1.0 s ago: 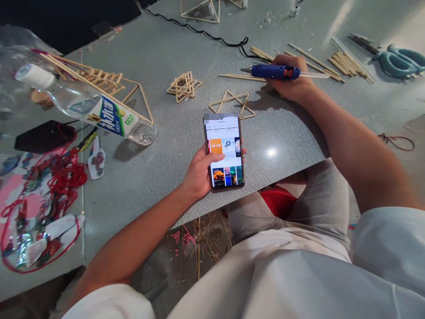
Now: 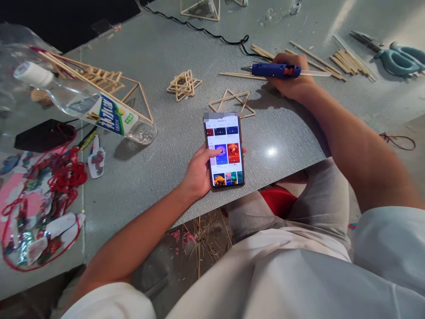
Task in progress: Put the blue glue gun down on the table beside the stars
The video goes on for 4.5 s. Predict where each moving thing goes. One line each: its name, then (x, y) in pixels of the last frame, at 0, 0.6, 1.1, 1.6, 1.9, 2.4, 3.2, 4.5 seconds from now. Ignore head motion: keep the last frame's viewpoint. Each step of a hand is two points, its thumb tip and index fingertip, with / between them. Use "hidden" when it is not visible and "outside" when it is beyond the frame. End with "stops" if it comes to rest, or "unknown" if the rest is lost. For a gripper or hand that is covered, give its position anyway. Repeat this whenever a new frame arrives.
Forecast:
blue glue gun: (276, 70) (276, 70) (276, 71) (276, 71) (276, 70) (276, 70) (271, 77) (293, 92)
left hand: (226, 151)/(233, 137) (226, 152)/(234, 139) (217, 152)/(232, 137) (216, 151)/(233, 135) (218, 154)/(234, 135) (222, 158)/(233, 136) (219, 160)/(233, 136) (231, 150)/(232, 136)
right hand: (266, 80)/(273, 76) (266, 81)/(272, 76) (265, 81)/(272, 77) (263, 82)/(271, 77) (264, 81)/(272, 77) (262, 81)/(272, 77) (268, 82)/(268, 65) unknown

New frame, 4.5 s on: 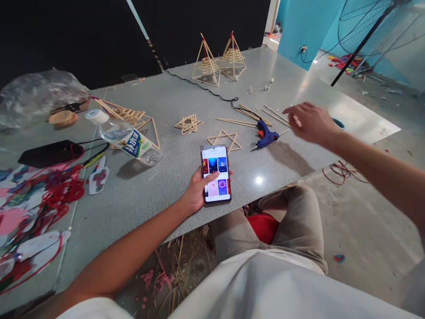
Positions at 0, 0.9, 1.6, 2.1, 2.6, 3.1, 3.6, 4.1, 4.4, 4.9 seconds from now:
black smartphone: (216, 175) (187, 176) stops
left hand: (221, 172)/(222, 163) (167, 158)/(191, 163) (167, 157)/(190, 156) (167, 157)/(187, 152) (168, 158)/(189, 153) (167, 159)/(191, 154) (167, 158)/(190, 156) (180, 174)/(187, 164) (192, 177)/(194, 166) (182, 169)/(190, 163)

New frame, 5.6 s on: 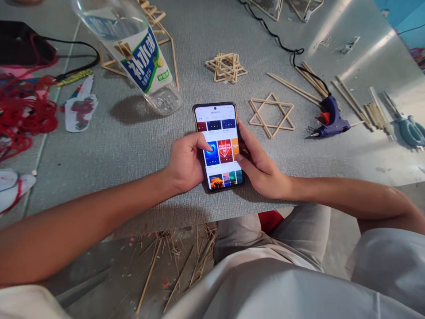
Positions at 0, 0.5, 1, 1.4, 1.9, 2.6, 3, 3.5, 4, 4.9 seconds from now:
left hand: (214, 147)/(227, 132) (224, 151)/(228, 135) (227, 152)/(229, 139) (220, 140)/(225, 132) (212, 144)/(224, 126) (210, 142)/(220, 126) (212, 143)/(226, 122) (216, 149)/(227, 131) (217, 146)/(228, 129) (212, 122)/(231, 122)

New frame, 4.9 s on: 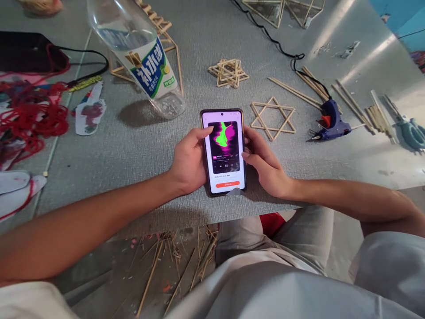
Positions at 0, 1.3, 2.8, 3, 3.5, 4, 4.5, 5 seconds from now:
left hand: (215, 125)/(233, 125) (220, 137)/(231, 130) (225, 138)/(233, 133) (218, 135)/(232, 130) (216, 135)/(233, 125) (235, 149)/(235, 140) (219, 133)/(233, 126) (214, 131)/(232, 124)
right hand: (239, 154)/(233, 127) (238, 154)/(231, 126) (237, 155)/(230, 123) (236, 156)/(230, 125) (237, 155)/(231, 124) (237, 156)/(231, 124) (237, 162)/(231, 121) (230, 194)/(242, 120)

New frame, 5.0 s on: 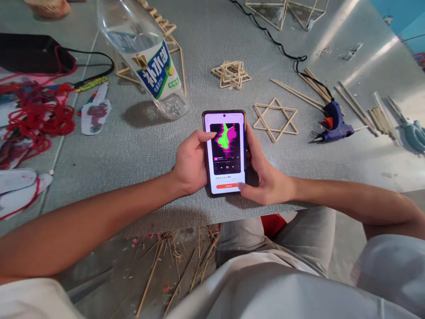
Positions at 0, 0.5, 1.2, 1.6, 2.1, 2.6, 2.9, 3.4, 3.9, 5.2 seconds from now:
left hand: (217, 132)/(234, 126) (218, 132)/(235, 127) (211, 120)/(236, 125) (212, 119)/(235, 125) (209, 120)/(234, 124) (210, 120)/(235, 124) (218, 126)/(235, 126) (220, 129)/(235, 129) (218, 130)/(235, 131) (233, 147)/(238, 143)
right hand: (232, 194)/(245, 122) (237, 187)/(244, 122) (237, 185)/(241, 121) (237, 184)/(241, 121) (228, 194)/(244, 119) (228, 194)/(244, 119) (228, 194)/(244, 118) (234, 178)/(239, 119) (235, 164)/(234, 121) (239, 165)/(235, 124)

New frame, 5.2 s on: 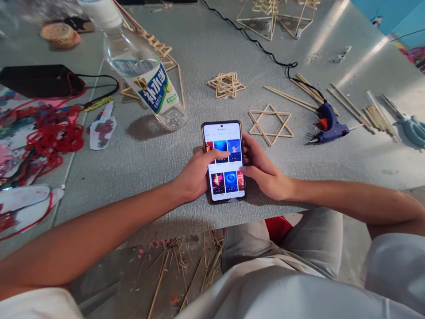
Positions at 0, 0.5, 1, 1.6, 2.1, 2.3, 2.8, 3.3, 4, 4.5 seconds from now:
left hand: (229, 153)/(234, 148) (226, 151)/(235, 144) (218, 149)/(234, 142) (214, 157)/(229, 140) (215, 151)/(230, 137) (216, 152)/(232, 138) (235, 159)/(234, 149) (224, 155)/(234, 147) (233, 157)/(234, 148) (224, 146)/(232, 146)
right hand: (237, 170)/(230, 131) (237, 169)/(231, 132) (236, 168)/(230, 131) (237, 164)/(230, 132) (237, 161)/(230, 133) (237, 161)/(230, 134) (238, 160)/(231, 134) (238, 160)/(230, 135) (240, 155)/(230, 137) (239, 156)/(228, 136)

